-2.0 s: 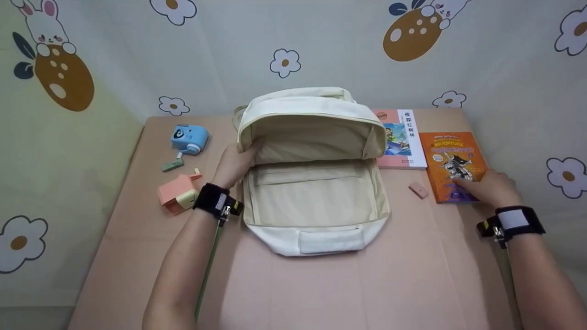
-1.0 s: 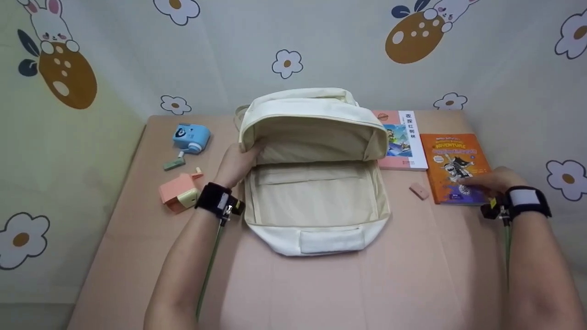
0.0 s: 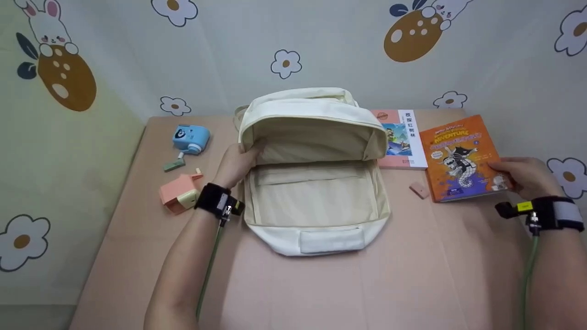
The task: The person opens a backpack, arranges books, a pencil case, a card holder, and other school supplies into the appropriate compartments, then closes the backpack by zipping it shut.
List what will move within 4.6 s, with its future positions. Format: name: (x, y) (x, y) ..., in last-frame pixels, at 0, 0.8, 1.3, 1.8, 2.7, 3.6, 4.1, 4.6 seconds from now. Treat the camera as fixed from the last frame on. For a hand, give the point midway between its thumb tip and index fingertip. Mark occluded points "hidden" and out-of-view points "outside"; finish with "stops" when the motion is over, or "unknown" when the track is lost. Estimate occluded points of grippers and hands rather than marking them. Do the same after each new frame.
cream white backpack: (315, 171) (314, 171) (315, 171) (314, 170) (313, 156) stops
orange and purple book: (464, 159) (456, 164) (417, 200) (363, 212) (319, 179) (313, 174) stops
right hand: (482, 164) (484, 169) (444, 193) (384, 198) (335, 171) (330, 160) (352, 166) (387, 164)

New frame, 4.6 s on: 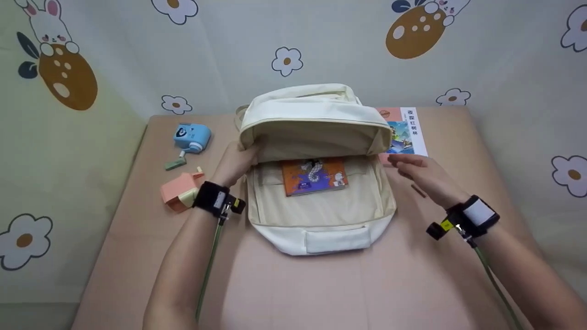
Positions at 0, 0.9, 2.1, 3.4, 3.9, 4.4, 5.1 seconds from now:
pink and white book: (403, 136) (402, 129) (433, 141) (434, 141) (434, 142) (439, 137) (446, 131)
right hand: (389, 163) (382, 145) (420, 152) (449, 158) (451, 156) unknown

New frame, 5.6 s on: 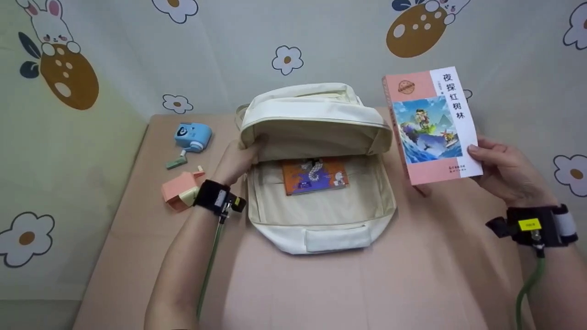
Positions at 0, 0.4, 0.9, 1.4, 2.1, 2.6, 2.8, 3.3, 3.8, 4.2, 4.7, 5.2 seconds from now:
cream white backpack: (316, 156) (303, 155) (315, 153) (315, 153) (315, 152) (315, 152) (315, 152) (315, 153) (315, 153) (316, 155) (317, 166) (317, 166)
pink and white book: (433, 126) (373, 177) (335, 208) (323, 184) (311, 170) (312, 169) (314, 169) (315, 172) (315, 172) (315, 172) hidden hidden
left hand: (260, 138) (259, 137) (260, 138) (260, 143) (259, 142) (259, 138) (259, 136) (259, 139) (260, 141) (263, 150) (269, 178) (265, 196)
right hand: (457, 145) (405, 180) (359, 203) (344, 185) (325, 162) (327, 159) (335, 158) (362, 163) (389, 144) (372, 155) (374, 172) (373, 188)

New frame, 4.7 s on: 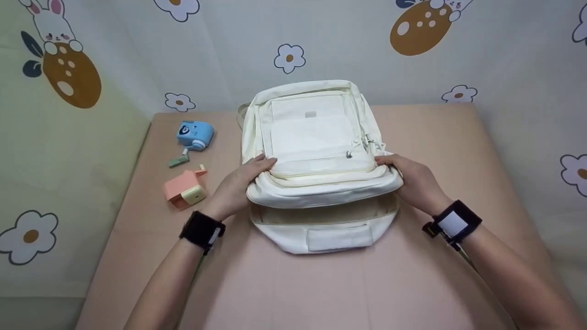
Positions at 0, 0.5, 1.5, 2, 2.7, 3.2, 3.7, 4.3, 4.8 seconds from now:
left hand: (271, 177) (266, 195) (263, 199) (285, 194) (362, 181) stops
right hand: (377, 171) (376, 187) (378, 197) (372, 201) (372, 199) (386, 158) (381, 159) stops

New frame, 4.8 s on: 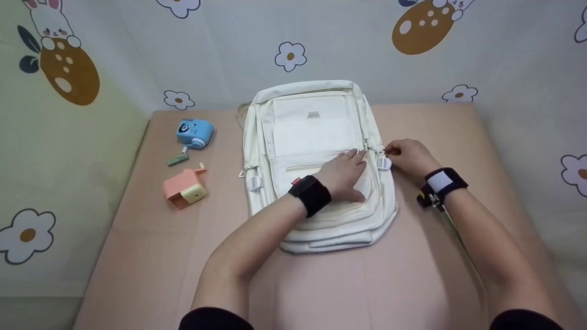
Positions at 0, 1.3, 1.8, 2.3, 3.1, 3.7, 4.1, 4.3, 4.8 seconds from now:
left hand: (361, 184) (361, 184) (367, 218) (364, 210) (365, 208) (353, 220) (332, 223) (328, 220) (326, 214)
right hand: (381, 158) (392, 179) (392, 179) (395, 182) (406, 210) (403, 210) (400, 209) (403, 211) (397, 223)

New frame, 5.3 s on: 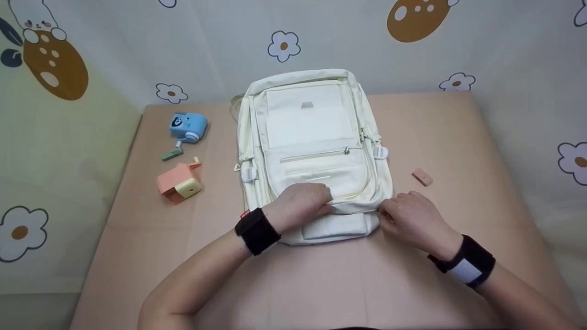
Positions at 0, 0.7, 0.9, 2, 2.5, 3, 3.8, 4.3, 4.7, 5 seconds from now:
left hand: (324, 213) (301, 215) (300, 211) (300, 210) (295, 216) (281, 206) stops
right hand: (382, 219) (385, 219) (385, 219) (345, 221) (347, 222) (347, 222) (316, 221) (296, 225) (304, 217) (326, 206)

